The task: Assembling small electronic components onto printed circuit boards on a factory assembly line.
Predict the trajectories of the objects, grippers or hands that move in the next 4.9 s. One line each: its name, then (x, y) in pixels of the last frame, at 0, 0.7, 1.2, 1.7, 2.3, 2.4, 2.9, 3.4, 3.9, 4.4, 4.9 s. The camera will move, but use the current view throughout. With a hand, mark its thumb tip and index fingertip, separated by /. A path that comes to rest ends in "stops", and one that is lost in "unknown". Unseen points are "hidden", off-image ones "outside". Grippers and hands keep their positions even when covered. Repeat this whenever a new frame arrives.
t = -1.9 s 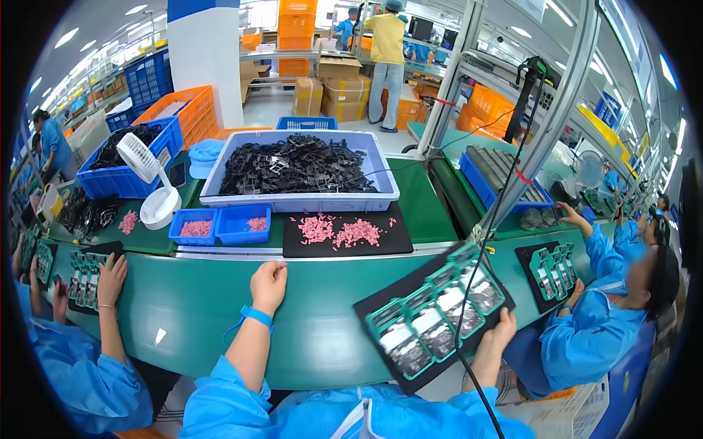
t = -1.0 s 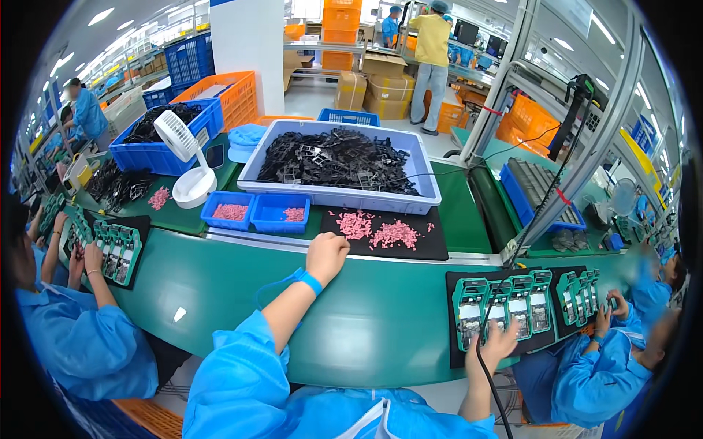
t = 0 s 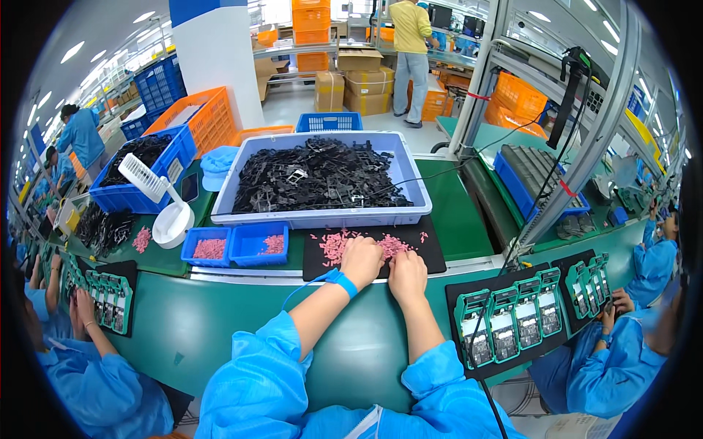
left hand: (382, 260)/(377, 259) (378, 252)/(376, 249) (374, 262)/(373, 260) (347, 320)/(344, 320) (349, 322)/(348, 322) (351, 324)/(350, 323) (351, 323)/(350, 324) (346, 313)/(344, 313) (344, 310)/(341, 311) (345, 311)/(343, 310) (350, 381)/(349, 375)
right hand: (392, 263)/(397, 262) (397, 265)/(398, 264) (395, 263)/(398, 263) (393, 270)/(396, 264) (380, 296)/(382, 294) (381, 297)/(383, 294) (383, 295)/(384, 293) (356, 301)/(358, 302) (351, 302)/(354, 302) (352, 302)/(355, 300) (371, 300)/(373, 298)

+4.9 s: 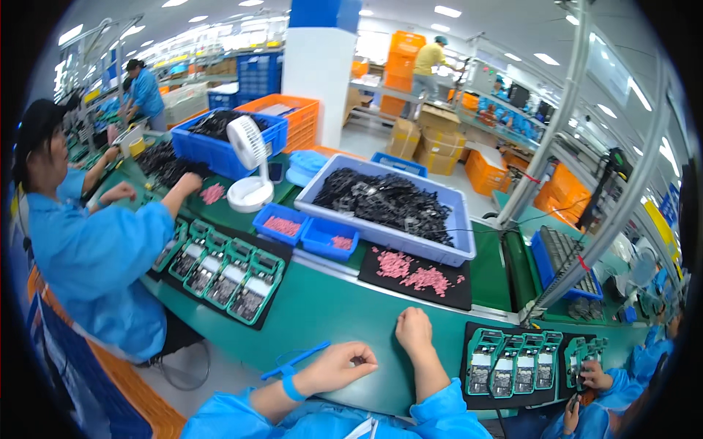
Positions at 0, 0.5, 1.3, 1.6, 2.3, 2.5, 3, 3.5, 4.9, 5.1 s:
black tray of four green device housings: (225, 274) (225, 274) (229, 268) (243, 291) (344, 357) (361, 354) stops
left hand: (374, 368)/(373, 364) (192, 275)/(190, 276) (185, 270)/(184, 272) (184, 284)/(184, 286) (311, 426)/(312, 431) (367, 427)/(368, 434) (326, 413)/(329, 410) (380, 319)/(377, 316) (383, 330)/(382, 328) (386, 277)/(385, 277)
right hand: (402, 318)/(405, 318) (393, 317)/(395, 317) (259, 313)/(262, 315) (274, 337)/(276, 339) (425, 319)/(427, 322) (427, 305)/(429, 306) (412, 303)/(411, 299) (411, 310)/(411, 308) (424, 292)/(426, 289) (427, 292)/(427, 288)

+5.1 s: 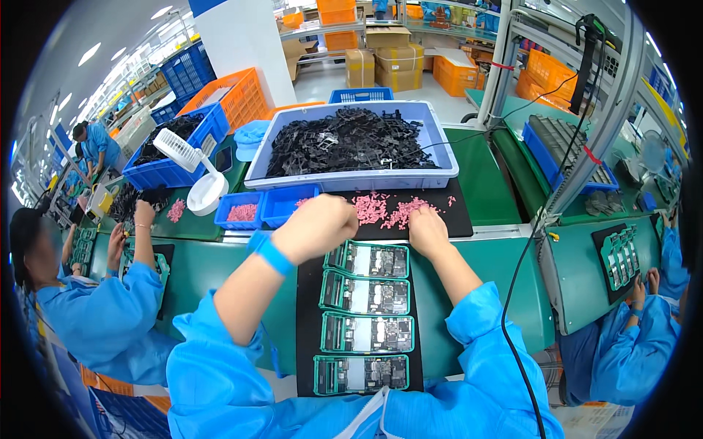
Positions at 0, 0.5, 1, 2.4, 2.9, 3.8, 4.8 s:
left hand: (351, 233)/(351, 233) (382, 217)/(382, 216) (383, 227)/(381, 226) (389, 324)/(386, 323) (383, 327)/(383, 323) (346, 224)/(345, 219) (386, 265)/(383, 262)
right hand: (416, 226)/(414, 221) (422, 269)/(425, 269) (419, 267)/(422, 265) (414, 325)/(418, 323) (397, 360)/(399, 357) (403, 301)/(401, 298) (416, 266)/(419, 266)

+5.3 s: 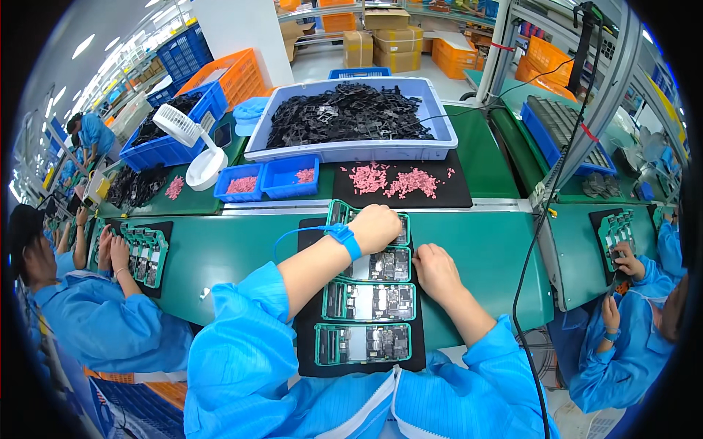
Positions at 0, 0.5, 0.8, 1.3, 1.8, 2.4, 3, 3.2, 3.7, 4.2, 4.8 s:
black tray of four green device housings: (364, 288) (364, 288) (364, 288) (364, 288) (364, 288) (364, 288) (364, 288) (364, 288) (365, 287) (386, 290) (543, 271)
left hand: (384, 234)/(384, 233) (383, 238)/(386, 236) (382, 233)/(382, 233) (364, 227)/(366, 220) (304, 235)/(304, 233) (308, 236)/(307, 234) (309, 236)/(308, 233) (310, 236)/(308, 234) (301, 230)/(300, 227) (298, 231)/(298, 230) (357, 203)/(355, 199)
right hand: (415, 261)/(419, 257) (418, 261)/(423, 258) (413, 221)/(415, 221) (397, 197)/(389, 195) (409, 241)/(395, 235) (401, 235)/(399, 232) (400, 234)/(401, 230) (399, 232)/(402, 228) (404, 222)/(414, 228) (441, 241)/(445, 234) (590, 279)/(593, 277)

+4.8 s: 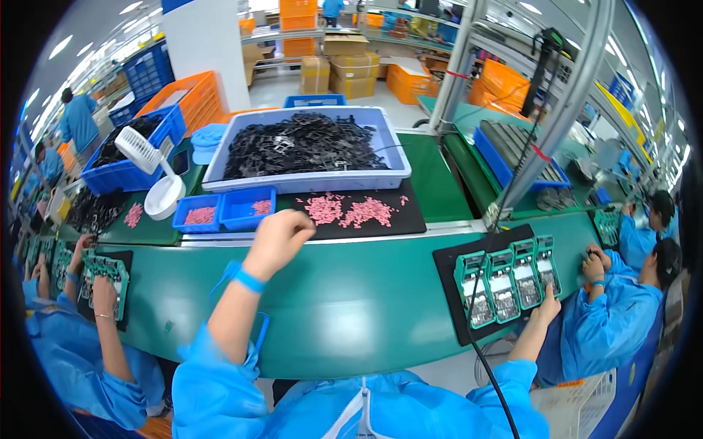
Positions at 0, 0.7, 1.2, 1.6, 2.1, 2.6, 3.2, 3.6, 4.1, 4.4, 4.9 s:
black tray of four green device housings: (500, 283) (566, 256) stops
black tray of four green device housings: (104, 284) (104, 284) (104, 284) (104, 284) (104, 284) (104, 284) (200, 295) (226, 307) (279, 338) (311, 323) (310, 324)
left hand: (311, 235)/(309, 231) (355, 226)/(351, 225) (341, 230)/(338, 230) (346, 248)/(342, 248) (237, 385)/(234, 383) (157, 306)/(157, 308) (154, 282)/(153, 283) (165, 317)/(165, 320) (269, 396)/(274, 396) (341, 397)/(346, 396) (282, 405)/(282, 401)
right hand: (549, 284)/(551, 281) (443, 319)/(452, 304) (364, 234)/(366, 231) (361, 229)/(363, 230) (372, 221)/(371, 220) (373, 217)/(375, 218) (373, 228)/(374, 226) (297, 292)/(296, 293) (335, 254)/(337, 253) (343, 236)/(346, 232) (344, 239)/(344, 238)

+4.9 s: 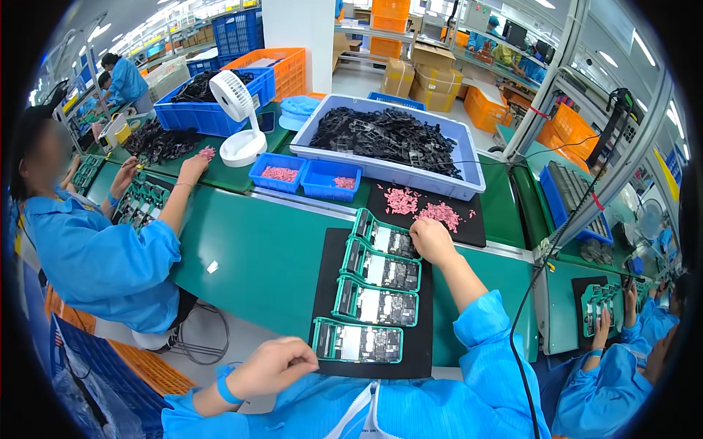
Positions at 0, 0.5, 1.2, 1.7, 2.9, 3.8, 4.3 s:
left hand: (314, 370)/(315, 365) (352, 356)/(351, 351) (382, 256)/(380, 253) (401, 267)/(396, 267) (353, 305)/(353, 297) (413, 224)/(413, 223) (412, 245)/(411, 243)
right hand: (414, 234)/(415, 233) (417, 242)/(415, 240) (400, 236)/(390, 231) (440, 241)/(436, 236) (437, 228)/(438, 228) (423, 276)/(425, 276) (425, 273)/(426, 273)

